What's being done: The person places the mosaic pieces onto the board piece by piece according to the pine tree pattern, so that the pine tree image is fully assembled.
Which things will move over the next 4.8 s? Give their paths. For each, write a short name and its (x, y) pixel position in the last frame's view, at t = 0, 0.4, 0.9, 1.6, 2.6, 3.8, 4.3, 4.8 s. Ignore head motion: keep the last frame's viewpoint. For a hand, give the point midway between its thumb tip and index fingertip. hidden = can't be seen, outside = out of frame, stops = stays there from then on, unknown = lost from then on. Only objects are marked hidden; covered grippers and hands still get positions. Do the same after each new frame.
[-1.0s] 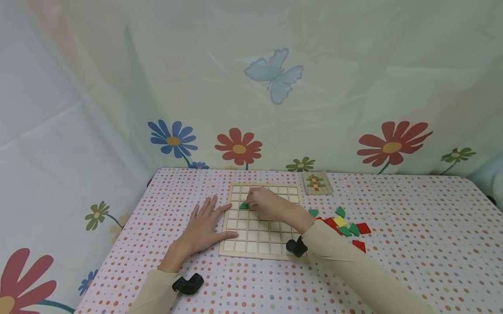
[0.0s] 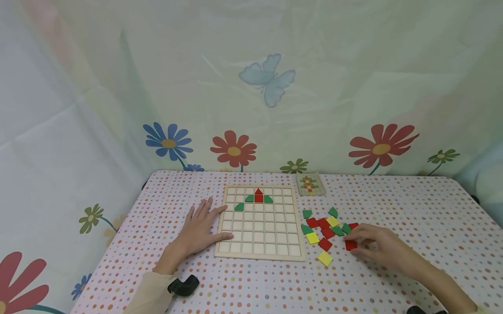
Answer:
red square tile: (351, 245) (350, 243) (351, 243) (327, 232) (249, 206) stops
right hand: (358, 247) (359, 244) (359, 243) (333, 233) (259, 204) (257, 204) (257, 204) (266, 210)

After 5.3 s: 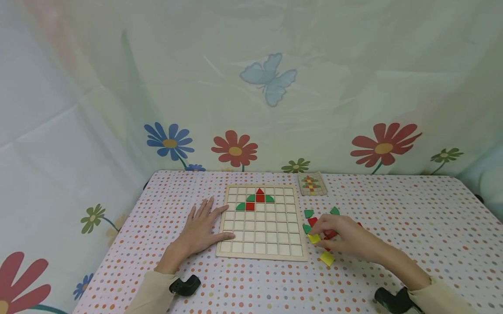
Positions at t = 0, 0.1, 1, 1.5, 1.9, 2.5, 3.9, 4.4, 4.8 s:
yellow square tile: (327, 259) (327, 259) (326, 257) (328, 258) (326, 258) (293, 225) (260, 207) stops
right hand: (321, 243) (328, 252) (333, 263) (334, 262) (334, 261) (299, 224) (269, 205) stops

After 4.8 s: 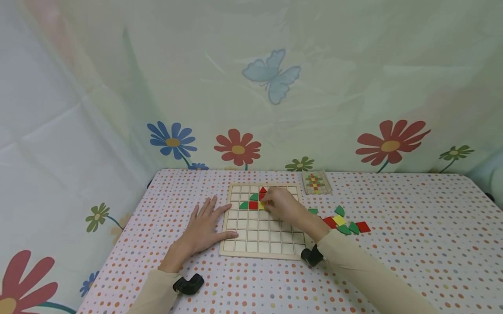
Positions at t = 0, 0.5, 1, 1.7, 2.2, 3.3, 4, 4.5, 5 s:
red square tile: (362, 227) (362, 227) (362, 227) (361, 224) (364, 223) (276, 201) (273, 204) stops
right hand: (275, 205) (324, 216) (370, 225) (370, 225) (373, 225) (286, 201) (282, 203) stops

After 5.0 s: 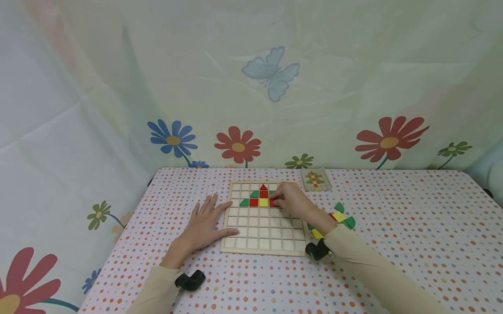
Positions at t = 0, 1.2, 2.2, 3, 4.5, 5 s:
green quarter-circle tile: hidden (344, 225) (344, 227) (346, 227) (286, 204) (285, 204)
right hand: (283, 201) (353, 228) (355, 229) (354, 230) (294, 200) (292, 201)

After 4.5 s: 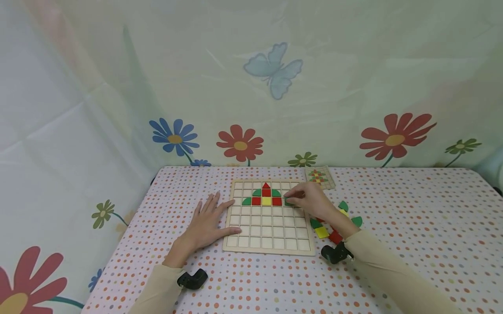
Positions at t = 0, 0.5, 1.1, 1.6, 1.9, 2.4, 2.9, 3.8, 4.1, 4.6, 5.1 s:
green quarter-circle tile: (357, 222) (357, 222) (357, 222) (357, 222) (357, 222) (358, 220) (361, 219) (350, 214) (315, 216) (263, 208) (256, 211)
right hand: (297, 199) (295, 199) (302, 204) (345, 218) (361, 222) (368, 222) (370, 222) (356, 219) (324, 214) (275, 207) (267, 210)

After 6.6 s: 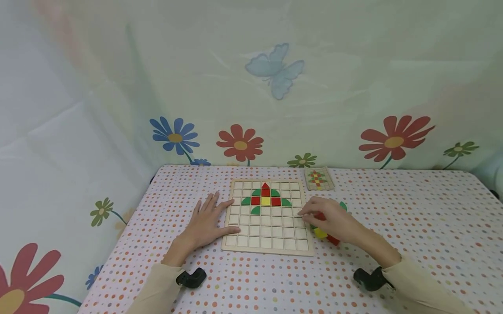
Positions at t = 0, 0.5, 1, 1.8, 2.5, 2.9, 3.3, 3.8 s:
red square tile: (333, 240) (334, 238) (334, 236) (336, 240) (283, 215) (267, 206) (267, 210) (266, 210)
right hand: (310, 219) (342, 241) (341, 239) (343, 242) (293, 216) (276, 204) stops

